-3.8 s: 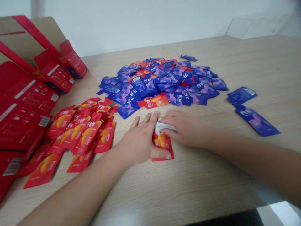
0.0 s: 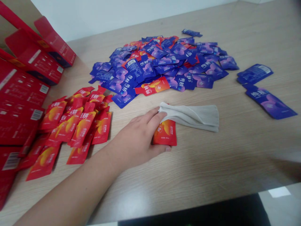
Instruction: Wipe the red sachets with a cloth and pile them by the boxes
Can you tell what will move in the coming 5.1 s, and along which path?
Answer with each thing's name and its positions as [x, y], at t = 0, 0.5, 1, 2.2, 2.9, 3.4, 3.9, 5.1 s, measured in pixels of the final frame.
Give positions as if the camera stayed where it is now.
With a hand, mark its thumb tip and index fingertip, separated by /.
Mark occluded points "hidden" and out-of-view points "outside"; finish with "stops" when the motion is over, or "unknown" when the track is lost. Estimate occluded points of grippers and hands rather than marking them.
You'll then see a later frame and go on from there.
white cloth: [192, 117] [192, 117] [192, 117] hidden [169, 138] [168, 103] [173, 95] [169, 103]
red sachet: [164, 131] [165, 131] [164, 131] [164, 123] [164, 123] [171, 118] [161, 111] [169, 130]
left hand: [171, 152]/[166, 115] [169, 150]/[165, 115] [170, 150]/[163, 110] [166, 147]/[162, 102] [166, 145]/[158, 100] [170, 145]/[168, 109] [158, 130]/[161, 117] [175, 147]/[170, 128]

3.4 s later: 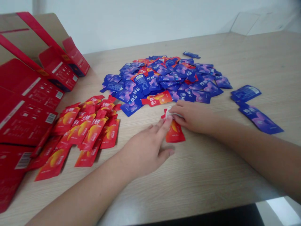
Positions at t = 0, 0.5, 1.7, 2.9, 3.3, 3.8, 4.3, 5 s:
white cloth: [170, 114] [175, 108] [172, 114] [164, 131] [170, 114] [167, 140] [168, 115] [165, 140]
red sachet: [174, 128] [164, 121] [172, 139] [167, 136] [167, 133] [167, 132] [169, 133] [164, 129]
left hand: [172, 153]/[171, 120] [161, 138]/[164, 126] [177, 155]/[172, 137] [171, 150]/[163, 113] [171, 161]/[164, 117] [172, 155]/[166, 117] [173, 152]/[164, 116] [173, 154]/[163, 114]
right hand: [174, 118]/[172, 118] [177, 110]/[172, 106] [176, 118]/[169, 113] [169, 133]/[165, 134] [173, 117]/[169, 116] [171, 143]/[170, 146] [170, 119]/[168, 118] [169, 142]/[169, 145]

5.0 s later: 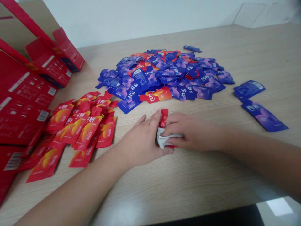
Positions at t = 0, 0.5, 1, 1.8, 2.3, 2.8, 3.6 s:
white cloth: [165, 138] [169, 108] [170, 105] [169, 105] [176, 100] stops
red sachet: [164, 126] [168, 130] [153, 123] [66, 124] [81, 128] stops
red sachet: [157, 95] [157, 95] [157, 95] [157, 95] [157, 98] [162, 116] [156, 121]
left hand: [172, 152]/[162, 111] [175, 155]/[170, 124] [145, 137]/[160, 123] [95, 118]/[90, 112] [174, 109]/[164, 94] [160, 126]/[162, 120] [140, 88]/[126, 82]
right hand: [168, 140]/[169, 143] [170, 111]/[168, 109] [171, 107]/[169, 105] [170, 107]/[166, 104] [179, 100]/[174, 98] stops

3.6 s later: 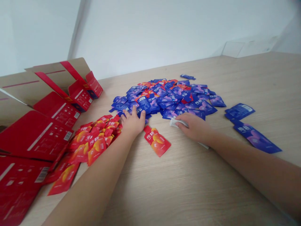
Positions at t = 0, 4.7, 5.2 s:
bunch of red sachets: hidden [136, 79] [144, 94]
left hand: [144, 112]/[134, 107] [142, 80]/[142, 81] [146, 96]/[142, 95]

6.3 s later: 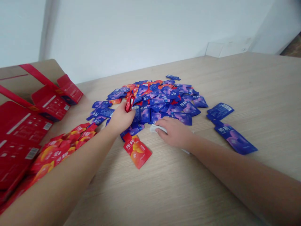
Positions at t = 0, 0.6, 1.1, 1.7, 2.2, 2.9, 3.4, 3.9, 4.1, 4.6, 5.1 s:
bunch of red sachets: [129, 102] [146, 89] [147, 89] [155, 94] [157, 91] [170, 97] [172, 92] [168, 103] [171, 103] [143, 102] [117, 149]
left hand: [133, 111]/[132, 110] [148, 94]/[145, 92] [147, 97]/[145, 94] [154, 99]/[152, 95] [157, 97]/[155, 94] [167, 106]/[170, 92] [166, 102]/[170, 88] [161, 114]/[167, 102] [164, 113]/[168, 100] [147, 110]/[144, 101] [121, 158]/[123, 136]

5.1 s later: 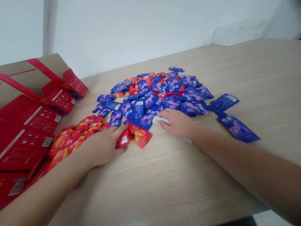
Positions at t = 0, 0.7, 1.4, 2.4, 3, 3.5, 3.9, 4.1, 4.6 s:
white cloth: [159, 120] [160, 120] [161, 117] hidden [162, 127] [158, 131] stops
red sachet: [140, 136] [144, 137] [158, 148] [156, 157] [154, 151] [154, 158] [157, 162] [157, 162] [156, 158]
bunch of red sachets: [122, 137] [117, 147] stops
left hand: [126, 146]/[128, 127] [158, 157]/[151, 136] [169, 172]/[170, 154] [164, 172]/[151, 133] [160, 173]/[161, 152] [153, 163]/[156, 154] [166, 188]/[160, 151] [169, 193]/[159, 156] [163, 182]/[168, 173]

